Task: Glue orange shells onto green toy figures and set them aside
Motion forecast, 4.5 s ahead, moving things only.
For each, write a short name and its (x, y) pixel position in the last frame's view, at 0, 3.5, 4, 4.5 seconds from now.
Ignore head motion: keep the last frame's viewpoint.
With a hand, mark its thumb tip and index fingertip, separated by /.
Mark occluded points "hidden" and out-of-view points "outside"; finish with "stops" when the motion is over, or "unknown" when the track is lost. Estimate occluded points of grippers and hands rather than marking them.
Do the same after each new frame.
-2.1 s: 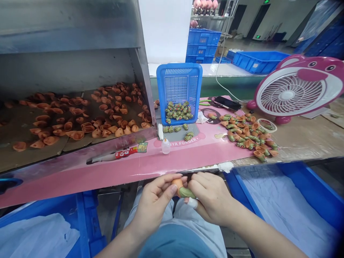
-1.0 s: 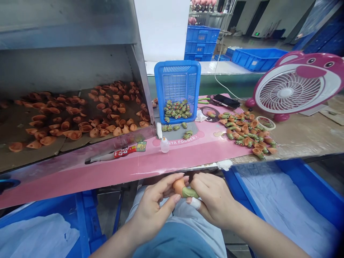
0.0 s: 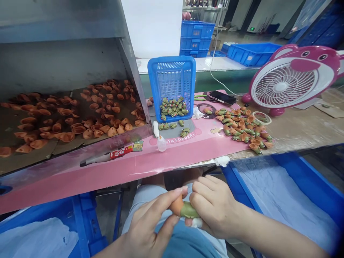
green toy figure with orange shell: (183, 208) hidden (177, 178) (179, 188)

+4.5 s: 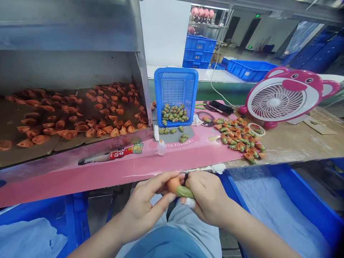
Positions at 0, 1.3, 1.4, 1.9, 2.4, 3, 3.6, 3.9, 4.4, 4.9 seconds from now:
green toy figure with orange shell: (179, 188) (183, 186) (183, 188) (183, 191) (183, 191) (187, 218) (188, 219) (187, 217) hidden hidden
left hand: (171, 196)/(179, 173) (179, 189)/(180, 189) (179, 190)/(180, 190) (179, 191)/(180, 194) (179, 194)/(179, 188) (178, 219)/(184, 208) (182, 223)/(189, 210) (179, 221)/(187, 209) (175, 198)/(179, 197) (176, 200)/(181, 200)
right hand: (181, 198)/(185, 192) (188, 191)/(187, 181) (188, 193)/(186, 182) (189, 197)/(185, 188) (197, 196)/(185, 188) (203, 221)/(195, 212) (204, 222)/(196, 214) (202, 219)/(194, 211) outside outside

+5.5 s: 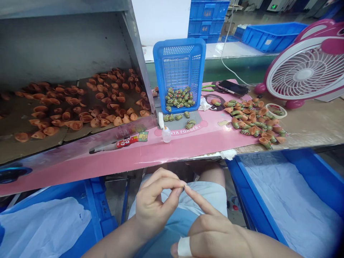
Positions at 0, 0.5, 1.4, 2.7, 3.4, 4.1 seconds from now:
green toy figure with orange shell: hidden (168, 248) (171, 252) (172, 253) (169, 246) (190, 190)
left hand: (179, 187)/(185, 187) (181, 187)/(186, 187) (180, 184)/(185, 183) (180, 183)/(185, 183) (182, 186)/(189, 186) (162, 175)/(164, 194)
right hand: outside (191, 245)/(175, 244) outside/(177, 250) (198, 256)/(181, 250) (192, 243)/(177, 242) (197, 195)/(195, 181)

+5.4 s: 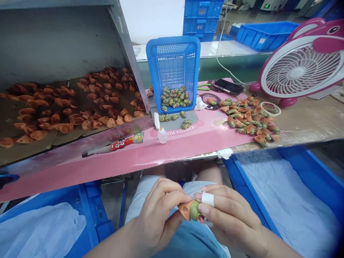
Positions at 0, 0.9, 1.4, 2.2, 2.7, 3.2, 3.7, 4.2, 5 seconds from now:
green toy figure with orange shell: (192, 210) (189, 207) (189, 207) (185, 187) (186, 182) (192, 158) (219, 113) stops
left hand: (183, 213)/(192, 199) (182, 211)/(189, 198) (182, 211)/(189, 197) (183, 183)/(183, 188) (179, 183)/(182, 184) (174, 174)/(174, 174) (135, 164)/(139, 182) (106, 114)/(106, 107) (114, 97)/(113, 96)
right hand: (204, 214)/(200, 209) (200, 215)/(197, 205) (198, 216)/(197, 206) (188, 197)/(190, 184) (190, 176)/(195, 190) (198, 159)/(198, 159) (175, 145)/(181, 131) (161, 143)/(162, 133) (160, 142)/(161, 133)

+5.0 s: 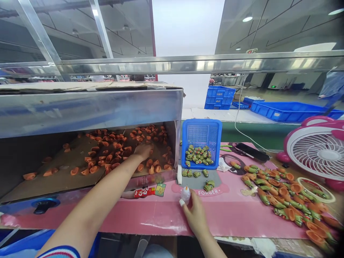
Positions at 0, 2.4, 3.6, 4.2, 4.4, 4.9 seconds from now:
clear plastic glue bottle: (185, 195) hidden hidden outside outside outside
orange shell: hidden outside outside outside outside (199, 253)
left hand: (156, 149)/(155, 148) outside (209, 257)/(209, 257) (209, 257)/(208, 256) (207, 252)/(206, 253) (202, 248)/(202, 248)

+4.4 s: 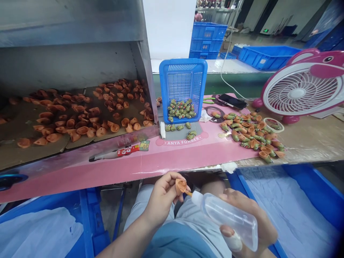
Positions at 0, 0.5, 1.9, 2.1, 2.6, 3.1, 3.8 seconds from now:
clear plastic glue bottle: (226, 216) (222, 212) (218, 211) (218, 213) (218, 214) (220, 217) (219, 213)
right hand: (221, 227)/(226, 199) (217, 219)/(221, 197) (213, 217)/(219, 198) (213, 218)/(218, 199) (213, 220)/(219, 198) (215, 224)/(218, 200) (215, 220)/(220, 197)

